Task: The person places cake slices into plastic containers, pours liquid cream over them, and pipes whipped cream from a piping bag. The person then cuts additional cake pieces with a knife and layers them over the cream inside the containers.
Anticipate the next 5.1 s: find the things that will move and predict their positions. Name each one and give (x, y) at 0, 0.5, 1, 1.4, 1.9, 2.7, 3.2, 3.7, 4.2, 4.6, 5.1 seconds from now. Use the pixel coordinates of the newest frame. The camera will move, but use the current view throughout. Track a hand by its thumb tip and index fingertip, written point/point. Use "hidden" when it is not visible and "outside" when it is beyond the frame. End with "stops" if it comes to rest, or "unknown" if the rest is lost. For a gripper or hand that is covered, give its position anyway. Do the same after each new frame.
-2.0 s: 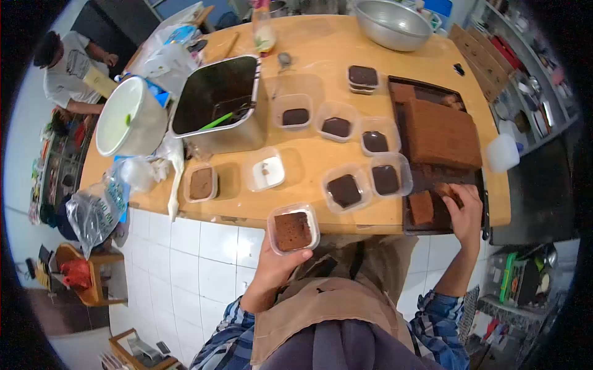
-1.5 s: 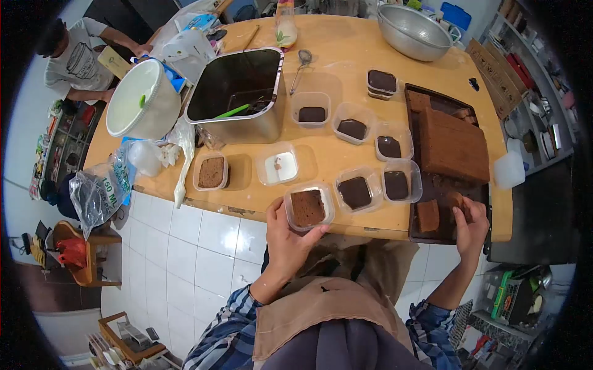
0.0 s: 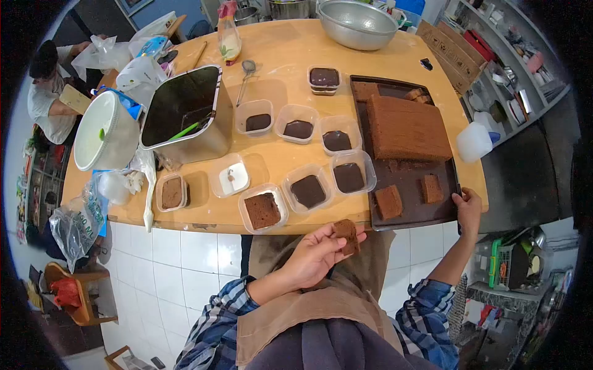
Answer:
long serrated knife with black handle: (455, 168) (457, 184) (464, 167) (447, 194) (326, 227) (321, 231) (325, 229) (327, 230) stops
small chocolate cake piece: (347, 237) (343, 235) (348, 237) (342, 226) (314, 218) stops
left hand: (343, 240)/(355, 223) (338, 237)/(351, 222) (343, 237)/(354, 223) (334, 233)/(347, 211) (309, 221)/(320, 203) (306, 223)/(317, 206) (312, 223)/(316, 200) (311, 222)/(317, 202) stops
right hand: (454, 196)/(461, 190) (455, 197)/(459, 193) (468, 198)/(472, 192) (419, 254)/(420, 235) (352, 282)/(352, 259) stops

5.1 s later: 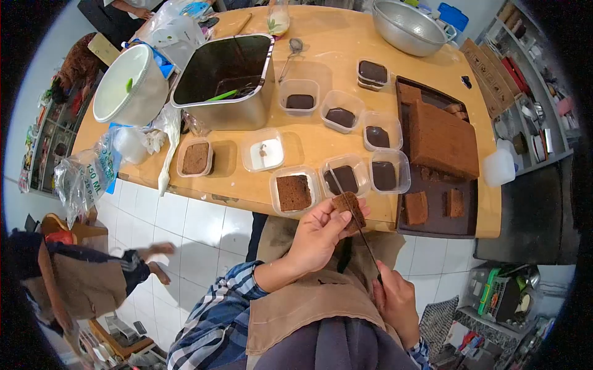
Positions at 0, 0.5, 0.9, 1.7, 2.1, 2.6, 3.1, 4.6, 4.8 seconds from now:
long serrated knife with black handle: (359, 228) (360, 226) (358, 225) (354, 220) (352, 219) (350, 215) (431, 186) (480, 195) (480, 195)
small chocolate cake piece: (349, 211) (352, 210) (354, 213) (351, 212) (350, 213) (350, 214) (353, 211) (414, 203) (443, 201)
left hand: (347, 212)/(356, 198) (351, 215)/(359, 199) (342, 205)/(353, 192) (340, 203)/(353, 194) (338, 203)/(352, 194) (340, 205)/(354, 198) (343, 201)/(357, 195) (350, 231)/(359, 212) (344, 221)/(361, 213)
right hand: (373, 284)/(378, 261) (376, 278)/(380, 257) (375, 280)/(378, 258) (368, 271)/(373, 250) (368, 270)/(372, 249) (367, 269)/(371, 247) (424, 260)/(432, 242) (412, 219)/(423, 204) (443, 209)/(451, 199)

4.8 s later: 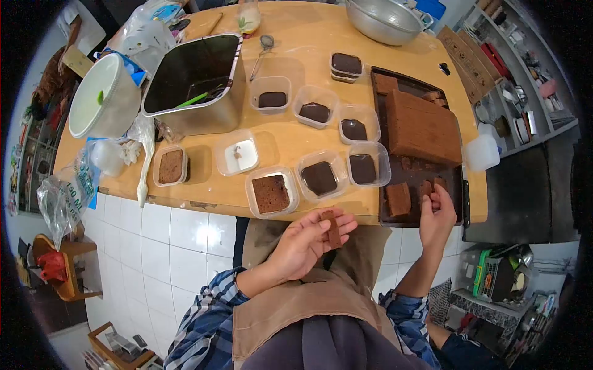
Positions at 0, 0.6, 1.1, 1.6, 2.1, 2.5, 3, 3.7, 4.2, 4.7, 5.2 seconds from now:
chocolate cake strip: (331, 228) (335, 214) (303, 191) (283, 183) stops
left hand: (324, 220)/(341, 210) (316, 212)/(340, 202) (267, 213)/(261, 189) (270, 220)/(263, 194) (270, 220)/(262, 194) (272, 220)/(264, 193) (272, 222)/(262, 195) (271, 221)/(263, 199) (273, 224)/(273, 207) (267, 222)/(272, 211) (268, 223)/(272, 211)
right hand: (426, 198)/(435, 187) (337, 227)/(346, 205) (305, 201)/(312, 181) (280, 191)/(282, 172) (304, 203)/(307, 188) (289, 209)/(292, 197) (289, 208)/(291, 198) (291, 211)/(285, 195) (299, 217)/(285, 200) (298, 219)/(283, 201) (297, 219)/(289, 199)

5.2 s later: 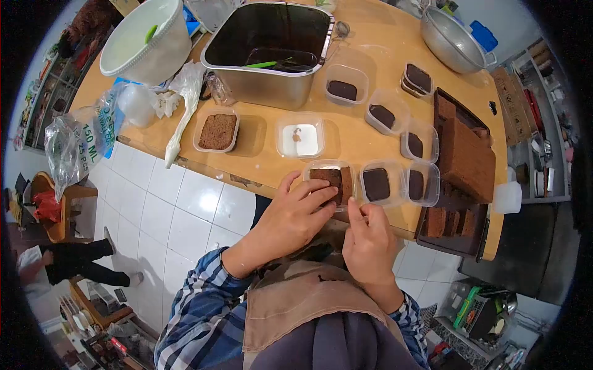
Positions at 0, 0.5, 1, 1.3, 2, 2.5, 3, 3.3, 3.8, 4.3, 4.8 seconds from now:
small chocolate cake piece: (451, 222) (451, 222) (451, 222) (451, 222) (451, 222) (451, 222) (451, 222) (451, 222) (451, 222) (453, 222) (387, 244)
right hand: (353, 222)/(352, 201) (360, 211)/(359, 184) (360, 208)/(356, 181) (353, 206)/(354, 171) (374, 213)/(371, 180) (356, 231)/(351, 207) (354, 228)/(353, 203) (358, 233)/(359, 207) (466, 237)/(473, 232) (451, 236)/(463, 228) (490, 233)/(495, 230)

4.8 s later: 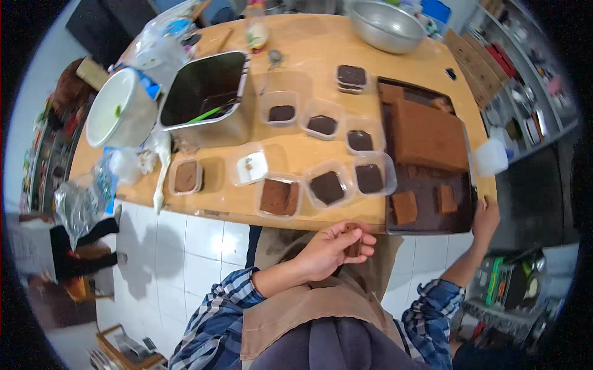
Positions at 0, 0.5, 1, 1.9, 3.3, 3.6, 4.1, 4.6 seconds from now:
long serrated knife with black handle: (472, 176) (493, 165) (328, 209) (318, 215) (300, 209) (301, 207) (303, 207) (314, 206)
small chocolate cake piece: (353, 241) (344, 242) (291, 193) (291, 195) (289, 196) (296, 200) (301, 202) (309, 203)
left hand: (356, 231)/(366, 230) (339, 240)/(353, 229) (282, 196)/(289, 174) (282, 195)/(288, 177) (280, 198)/(281, 177) (285, 202)/(285, 179) (291, 204)/(292, 182) (305, 203)/(310, 186)
right hand: (480, 200)/(486, 196) (483, 213)/(492, 205) (354, 272)/(359, 251) (352, 268)/(359, 255) (350, 263)/(353, 247) (351, 261)/(353, 244) (351, 264)/(354, 246) (360, 263)/(364, 247)

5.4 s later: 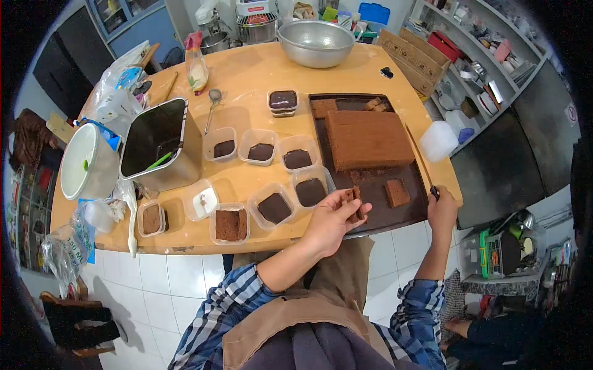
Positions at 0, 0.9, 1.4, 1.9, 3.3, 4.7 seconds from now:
clear plastic container with cake and cream: (230, 225) (230, 225) (230, 225) (234, 223) (236, 226) (242, 222)
long serrated knife with black handle: (423, 166) (418, 191) stops
small chocolate cake piece: (354, 203) (376, 194) (417, 193) (229, 208) (210, 213) (221, 211)
thin chocolate cake sliver: hidden (365, 198) (370, 202) (375, 206) stops
left hand: (357, 200)/(358, 195) (373, 201)/(377, 195) (384, 216)/(379, 190) (238, 253)/(222, 233) (234, 249)/(216, 224) (241, 248)/(224, 223)
right hand: (433, 196)/(437, 190) (380, 202)/(386, 189) (414, 199)/(422, 187) (240, 212)/(231, 195) (220, 213)/(217, 208) (240, 208)/(238, 202)

